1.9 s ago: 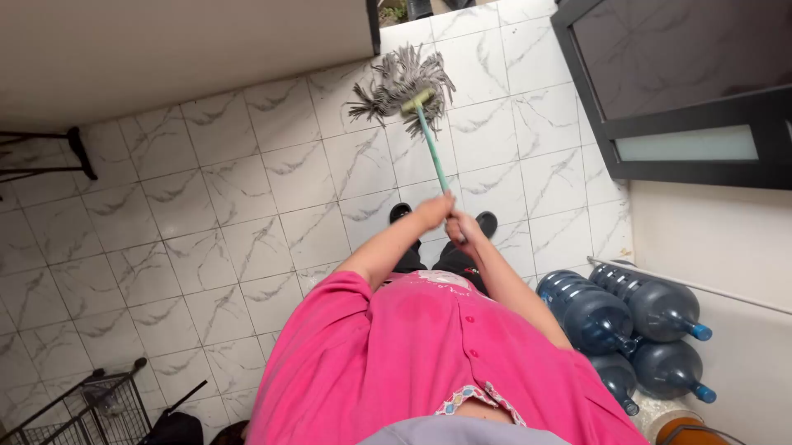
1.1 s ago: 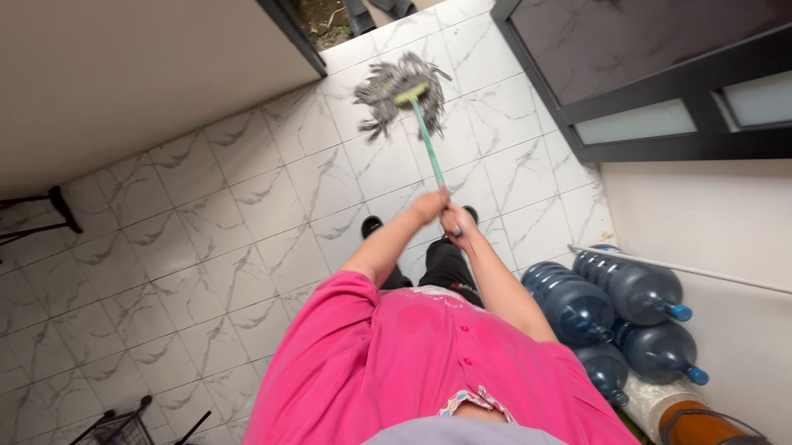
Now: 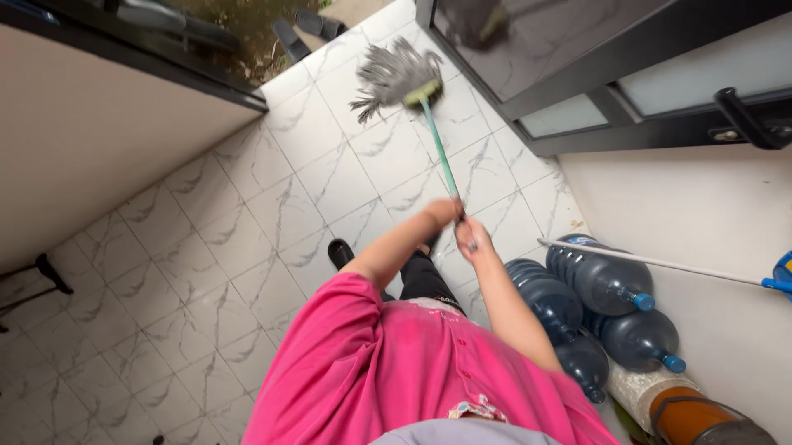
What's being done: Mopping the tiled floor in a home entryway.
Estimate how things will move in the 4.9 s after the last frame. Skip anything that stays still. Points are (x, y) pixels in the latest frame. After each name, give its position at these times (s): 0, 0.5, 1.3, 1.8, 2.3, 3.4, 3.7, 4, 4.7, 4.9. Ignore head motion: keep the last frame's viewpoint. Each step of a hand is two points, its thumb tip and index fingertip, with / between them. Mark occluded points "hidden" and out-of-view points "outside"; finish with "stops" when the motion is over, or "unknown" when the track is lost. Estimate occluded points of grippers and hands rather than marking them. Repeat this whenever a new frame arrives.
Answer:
gray string mop with green handle: (429, 114) (443, 129) (479, 200) (467, 220) (407, 210) (344, 253) (329, 236) (305, 239) (269, 258) (312, 263)
left hand: (458, 210)/(461, 206) (459, 226)/(468, 220) (468, 300)/(472, 299) (463, 322)/(464, 320) (436, 302)/(437, 298) (406, 330)/(408, 326) (386, 313)/(388, 310) (387, 306)/(388, 302) (363, 294)/(363, 293) (396, 303)/(394, 301)
right hand: (465, 214)/(469, 225) (466, 229)/(468, 238) (471, 308)/(469, 314) (466, 328)/(465, 336) (445, 307)/(444, 317) (408, 339)/(410, 343) (408, 330)/(418, 326) (391, 315)/(396, 328) (366, 301)/(373, 310) (402, 311)/(407, 316)

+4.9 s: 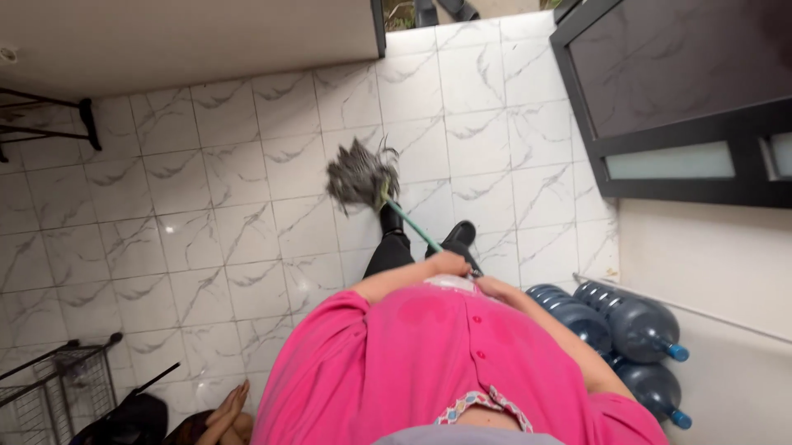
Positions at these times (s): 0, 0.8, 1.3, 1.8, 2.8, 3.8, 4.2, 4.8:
gray string mop with green handle: (394, 206) (357, 181) (374, 132) (410, 77) (477, 119) (539, 75) (561, 116) (558, 149)
left hand: (463, 274)/(460, 272) (426, 257)/(426, 255) (425, 229)/(429, 224) (437, 177)/(434, 178) (476, 221)/(481, 218) (520, 178)/(535, 167) (541, 222)/(546, 218) (536, 258)/(537, 258)
right hand: (465, 284)/(465, 291) (429, 260)/(434, 268) (430, 226)/(435, 239) (435, 177)/(440, 187) (483, 219)/(487, 232) (533, 171)/(534, 183) (547, 225)/(547, 236) (546, 261)/(550, 274)

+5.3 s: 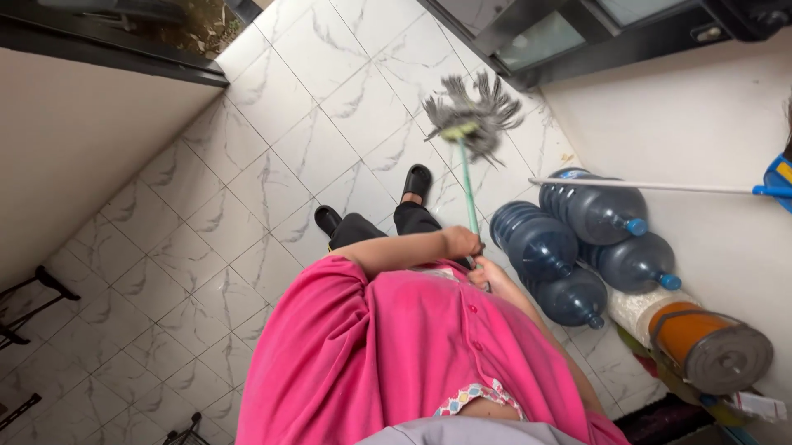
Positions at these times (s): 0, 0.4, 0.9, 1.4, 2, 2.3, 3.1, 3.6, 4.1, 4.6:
gray string mop with green handle: (463, 150) (435, 137) (363, 115) (351, 167) (294, 162) (297, 169) (306, 184) (291, 202) (272, 222) (245, 209)
left hand: (471, 249)/(474, 246) (471, 251)/(473, 248) (430, 212)/(431, 210) (408, 234)/(412, 229) (377, 215)/(379, 213) (371, 212)/(375, 206) (381, 206)/(386, 200) (380, 207)/(379, 206) (353, 216)/(353, 217) (315, 218)/(316, 218)
right hand: (473, 259)/(479, 268) (479, 254)/(476, 262) (430, 219)/(443, 227) (415, 251)/(415, 238) (386, 219)/(393, 223) (369, 216)/(378, 222) (382, 216)/(383, 223) (379, 223)/(381, 228) (350, 217)/(357, 215) (324, 220)/(328, 219)

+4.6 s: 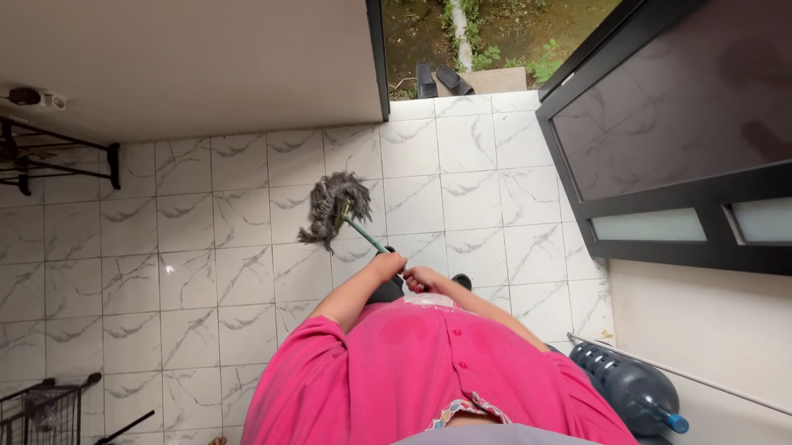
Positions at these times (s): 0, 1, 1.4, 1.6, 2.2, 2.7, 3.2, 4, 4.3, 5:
gray string mop with green handle: (353, 224) (388, 186) (386, 168) (399, 168) (427, 141) (445, 194) (468, 161) (517, 157) (530, 132) (558, 180)
left hand: (401, 268)/(401, 268) (432, 267)/(434, 268) (422, 241)/(422, 243) (438, 250)/(438, 251) (447, 223)/(446, 224) (465, 284)/(465, 283) (484, 247)/(484, 247) (514, 245)/(530, 239) (528, 211)/(541, 203) (549, 265)/(558, 262)
right hand: (403, 274)/(409, 275) (439, 269)/(438, 276) (425, 244)/(432, 250) (442, 252)/(444, 257) (448, 226)/(452, 231) (468, 281)/(476, 295) (489, 248)/(494, 261) (528, 244)/(531, 255) (540, 207)/(543, 214) (561, 260)/(562, 272)

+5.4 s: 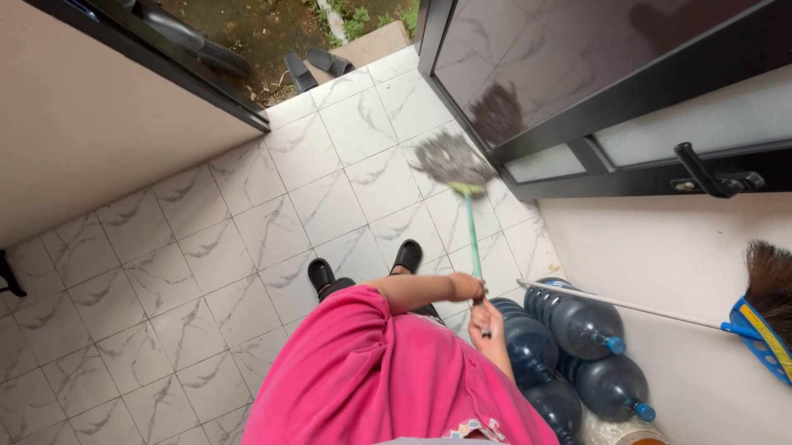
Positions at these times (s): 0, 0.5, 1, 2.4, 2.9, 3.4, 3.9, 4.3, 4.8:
gray string mop with green handle: (469, 206) (464, 237) (428, 202) (354, 233) (343, 270) (329, 266) (299, 262) (297, 279) (311, 284)
left hand: (473, 301)/(482, 297) (471, 329)/(476, 326) (452, 294)/(455, 290) (404, 307)/(404, 303) (408, 328)/(405, 322) (416, 318)/(413, 315) (386, 306)/(383, 305) (374, 309)/(373, 309) (394, 320)/(391, 317)
right hand: (485, 298)/(487, 308) (478, 327)/(476, 335) (458, 289)/(457, 299) (406, 310)/(409, 316) (406, 332)/(401, 342) (417, 327)/(420, 335) (387, 309)/(392, 314) (375, 316)/(387, 321) (396, 325)/(395, 335)

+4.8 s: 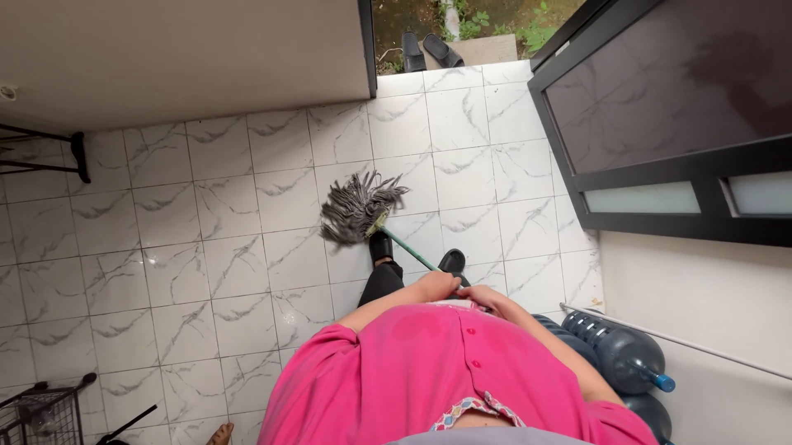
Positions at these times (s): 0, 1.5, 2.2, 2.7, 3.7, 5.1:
gray string mop with green handle: (385, 231) (432, 184) (447, 192) (450, 132) (511, 119) (563, 207)
left hand: (453, 289)/(450, 286) (448, 258)/(449, 256) (458, 281)/(461, 280) (464, 222)/(464, 221) (507, 206)/(520, 204) (533, 283)/(534, 287)
right hand: (458, 291)/(457, 300) (447, 262)/(454, 269) (462, 285)/(465, 290) (467, 218)/(469, 228) (513, 206)/(516, 211) (536, 287)/(535, 293)

